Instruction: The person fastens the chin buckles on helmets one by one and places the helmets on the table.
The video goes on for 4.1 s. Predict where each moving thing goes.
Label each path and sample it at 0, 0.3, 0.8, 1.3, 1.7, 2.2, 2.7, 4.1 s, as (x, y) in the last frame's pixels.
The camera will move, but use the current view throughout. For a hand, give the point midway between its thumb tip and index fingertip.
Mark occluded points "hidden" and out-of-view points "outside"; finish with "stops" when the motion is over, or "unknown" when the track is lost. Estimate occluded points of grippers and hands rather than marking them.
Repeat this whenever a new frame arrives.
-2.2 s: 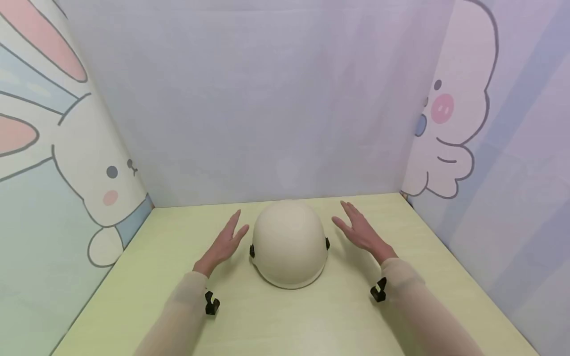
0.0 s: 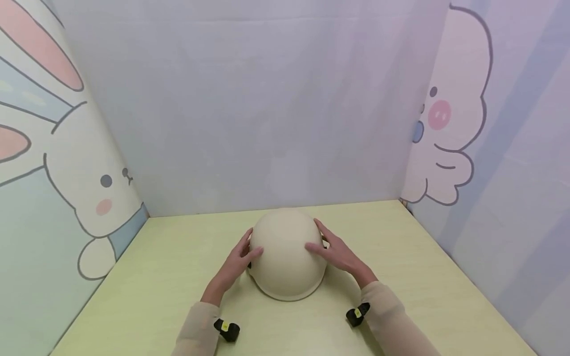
cream helmet with black lining and chin strap: (287, 253) (287, 254) (287, 253) (288, 248) (289, 245) (291, 240) (292, 237) (292, 230)
left hand: (255, 240) (254, 241) (254, 240) (254, 238) (254, 236) (255, 236) (262, 234) (258, 225)

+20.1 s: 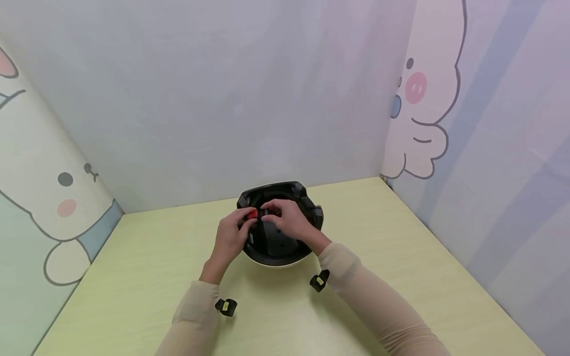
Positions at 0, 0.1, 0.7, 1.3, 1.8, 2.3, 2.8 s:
left hand: (255, 217) (255, 217) (255, 217) (255, 217) (248, 214) (235, 212) (234, 214)
right hand: (260, 215) (260, 215) (257, 218) (261, 217) (276, 207) (295, 198) (302, 203)

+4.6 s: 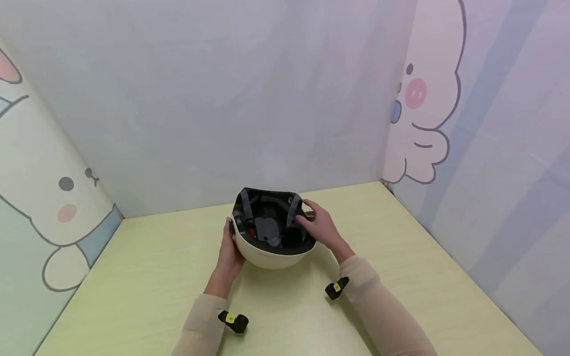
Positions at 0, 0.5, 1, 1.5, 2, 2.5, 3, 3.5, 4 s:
cream helmet with black lining and chin strap: (273, 228) (266, 229) (263, 230) (261, 228) (262, 227) (262, 223) (262, 222) stops
left hand: (234, 218) (228, 215) (224, 215) (220, 214) (224, 215) (229, 216) (228, 215) (224, 211) (228, 214)
right hand: (299, 210) (287, 227) (287, 242) (287, 246) (283, 256) (280, 246) (280, 247) (278, 243) (278, 240)

